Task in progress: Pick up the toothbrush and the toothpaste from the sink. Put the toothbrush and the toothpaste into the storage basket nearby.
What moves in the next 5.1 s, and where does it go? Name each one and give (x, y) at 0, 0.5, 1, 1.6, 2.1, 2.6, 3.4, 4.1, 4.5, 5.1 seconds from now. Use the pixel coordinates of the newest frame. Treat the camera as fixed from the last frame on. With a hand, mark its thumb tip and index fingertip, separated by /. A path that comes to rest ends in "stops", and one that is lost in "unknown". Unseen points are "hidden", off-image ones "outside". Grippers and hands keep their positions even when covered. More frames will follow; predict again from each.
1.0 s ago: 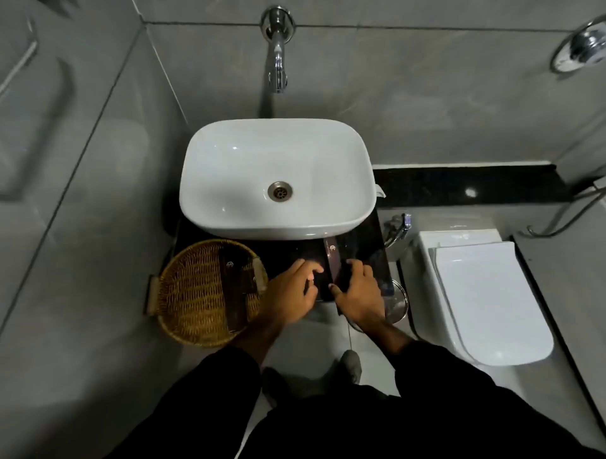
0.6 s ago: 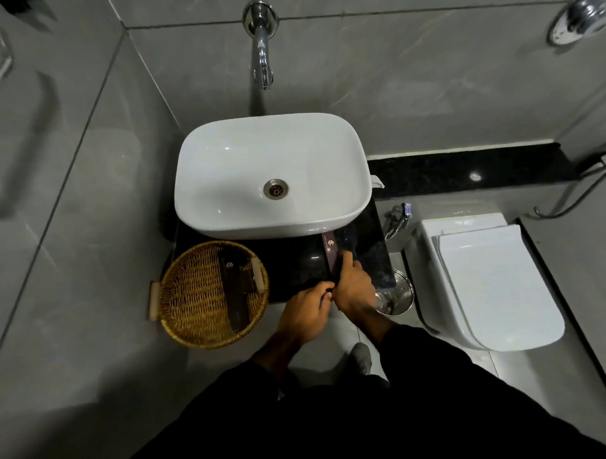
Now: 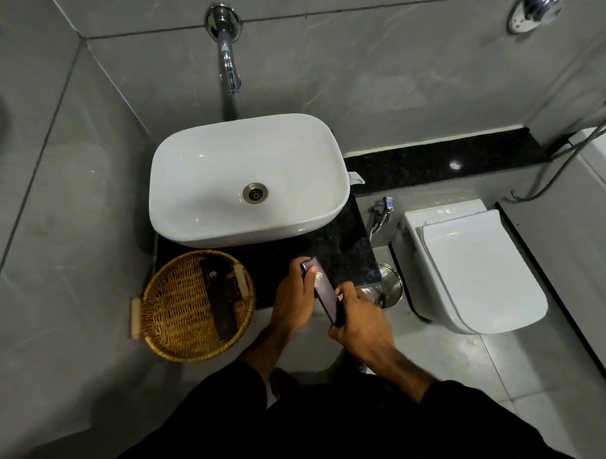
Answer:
slim dark brown cardboard box: (324, 292) (325, 292) (323, 286) (318, 281) (334, 288) (368, 236) (442, 237) (400, 276) hidden hidden
white toothbrush: hidden hidden hidden hidden hidden (298, 276) (347, 260) (356, 265) (365, 274) (326, 257)
small red and blue toothpaste tube: hidden hidden hidden hidden hidden (310, 281) (359, 267) (369, 270) (372, 266) (361, 264)
left hand: (312, 267)/(309, 260) (300, 258)/(307, 260) (296, 258)/(312, 263) (308, 263)/(328, 265) (311, 265)/(319, 264) (305, 252)/(310, 253) (365, 221)/(369, 228) (368, 223)/(375, 232) (363, 208)/(365, 231) (295, 214)/(308, 229)
right hand: (330, 332)/(339, 297) (338, 332)/(343, 297) (344, 320)/(340, 287) (342, 304)/(318, 261) (343, 303)/(325, 269) (378, 265)/(380, 225) (419, 254)/(438, 239) (414, 253)/(413, 248) (373, 271)/(372, 273) (363, 281)/(361, 279)

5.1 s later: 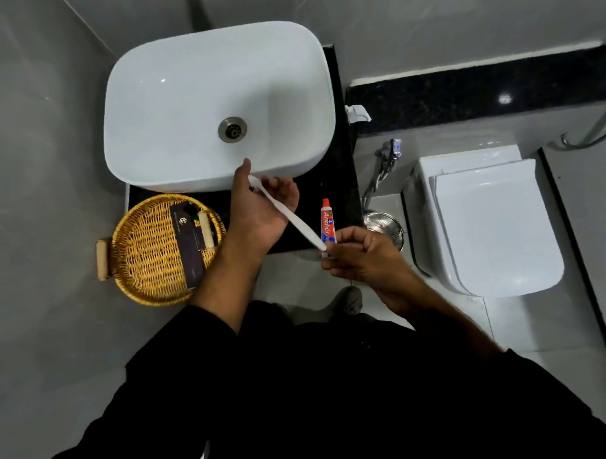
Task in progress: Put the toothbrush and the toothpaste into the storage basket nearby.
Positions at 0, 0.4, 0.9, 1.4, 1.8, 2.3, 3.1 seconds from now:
white toothbrush: (289, 214) (226, 250) (141, 273) (157, 279) (158, 261) (154, 262) (163, 253)
small red and blue toothpaste tube: (328, 225) (273, 216) (164, 261) (161, 260) (165, 251) (163, 249) (146, 250)
left hand: (254, 160)/(269, 180) (216, 214)/(226, 205) (138, 246)/(145, 241) (149, 252)/(154, 253) (145, 230)/(155, 241) (145, 233)/(151, 241) (140, 230)/(153, 230)
right hand: (326, 245)/(326, 242) (271, 233)/(266, 231) (165, 276)/(173, 270) (171, 264)/(171, 265) (171, 255)/(177, 257) (168, 258)/(168, 261) (158, 265)/(164, 267)

